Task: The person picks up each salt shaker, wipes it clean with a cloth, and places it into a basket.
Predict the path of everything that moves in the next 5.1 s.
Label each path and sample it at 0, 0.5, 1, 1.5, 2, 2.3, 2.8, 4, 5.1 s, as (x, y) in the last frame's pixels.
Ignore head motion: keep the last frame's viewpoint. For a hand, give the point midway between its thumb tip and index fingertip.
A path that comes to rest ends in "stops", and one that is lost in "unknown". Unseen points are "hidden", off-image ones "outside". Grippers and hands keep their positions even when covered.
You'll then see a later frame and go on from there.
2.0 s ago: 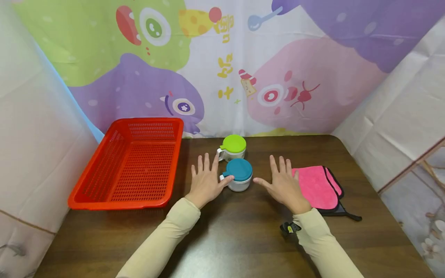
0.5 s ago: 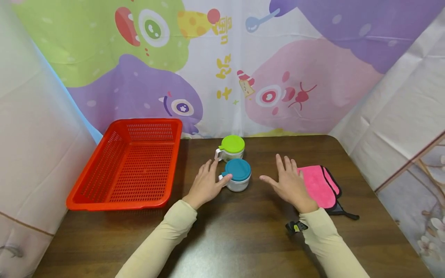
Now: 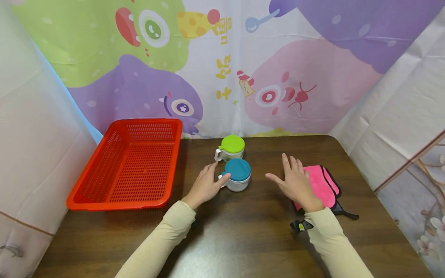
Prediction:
right hand: (271, 163) (279, 163) (286, 164) (292, 167) (297, 169) (299, 171) (301, 175) (301, 182) (301, 182)

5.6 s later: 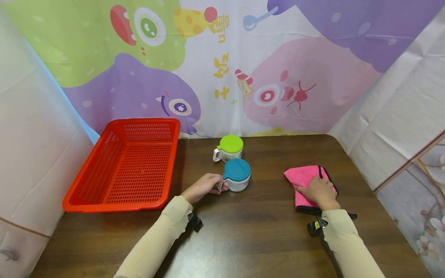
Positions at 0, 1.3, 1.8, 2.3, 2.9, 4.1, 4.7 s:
salt shaker with teal lid: (237, 175) (237, 174) (234, 173) (233, 171) (235, 167) (238, 164) (239, 161)
pink cloth with black trim: (310, 187) (307, 187) (305, 186) (301, 183) (297, 180) (278, 178) (268, 181)
left hand: (223, 180) (220, 180) (219, 179) (217, 176) (218, 173) (219, 168) (220, 165)
right hand: (301, 181) (302, 179) (301, 178) (297, 173) (293, 169) (275, 168) (264, 171)

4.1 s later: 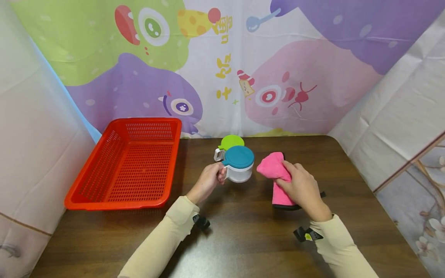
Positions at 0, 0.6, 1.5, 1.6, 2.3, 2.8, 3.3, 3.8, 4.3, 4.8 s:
pink cloth with black trim: (279, 178) (269, 181) (263, 183) (262, 184) (253, 182) (249, 185) (248, 190) (248, 189) (252, 178) (250, 183)
right hand: (276, 168) (265, 171) (261, 173) (259, 174) (252, 176) (247, 181) (247, 186) (247, 185) (251, 175) (249, 180)

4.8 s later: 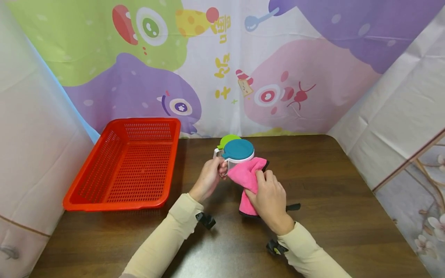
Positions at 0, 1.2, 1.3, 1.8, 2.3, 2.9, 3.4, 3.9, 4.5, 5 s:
salt shaker with teal lid: (239, 155) (237, 154) (238, 154) (239, 155) (238, 158) (238, 159) (237, 157) (237, 158) (238, 161) (240, 165)
pink cloth with black trim: (249, 182) (248, 188) (248, 187) (250, 178) (256, 174) (257, 175) (253, 182) (255, 184) (261, 183) (264, 183)
right hand: (248, 180) (248, 185) (248, 184) (250, 174) (254, 170) (254, 171) (251, 178) (253, 179) (257, 177) (259, 177)

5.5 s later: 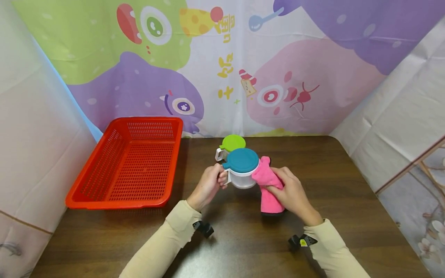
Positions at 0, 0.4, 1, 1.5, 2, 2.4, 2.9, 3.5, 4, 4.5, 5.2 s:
salt shaker with teal lid: (243, 168) (243, 170) (244, 175) (246, 181) (248, 186) (249, 189) (250, 192) (252, 196) (253, 197) (253, 198) (251, 195)
pink cloth with black trim: (268, 183) (269, 181) (272, 182) (274, 185) (275, 186) (274, 185) (272, 182) (267, 177) (263, 176) (259, 175) (268, 181)
left hand: (220, 172) (219, 173) (219, 176) (220, 178) (221, 181) (222, 182) stops
right hand: (263, 176) (263, 174) (263, 174) (264, 179) (267, 177) (265, 178) (261, 175) (256, 174) (252, 174) (251, 176) (252, 178)

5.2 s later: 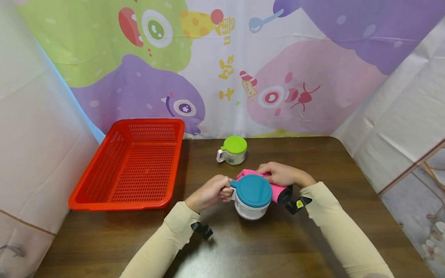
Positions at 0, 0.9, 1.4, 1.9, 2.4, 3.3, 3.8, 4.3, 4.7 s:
salt shaker with teal lid: (252, 196) (252, 195) (253, 197) (254, 198) (254, 200) (249, 191) (246, 183) (245, 178) (244, 174)
pink cloth with black trim: (269, 181) (270, 178) (266, 175) (257, 174) (256, 175) (271, 182) stops
left hand: (224, 185) (225, 185) (225, 185) (225, 186) (225, 187) (222, 181) (219, 177) (218, 174) (218, 171)
right hand: (254, 179) (260, 175) (255, 172) (253, 174) (253, 177) (258, 177) (261, 173) stops

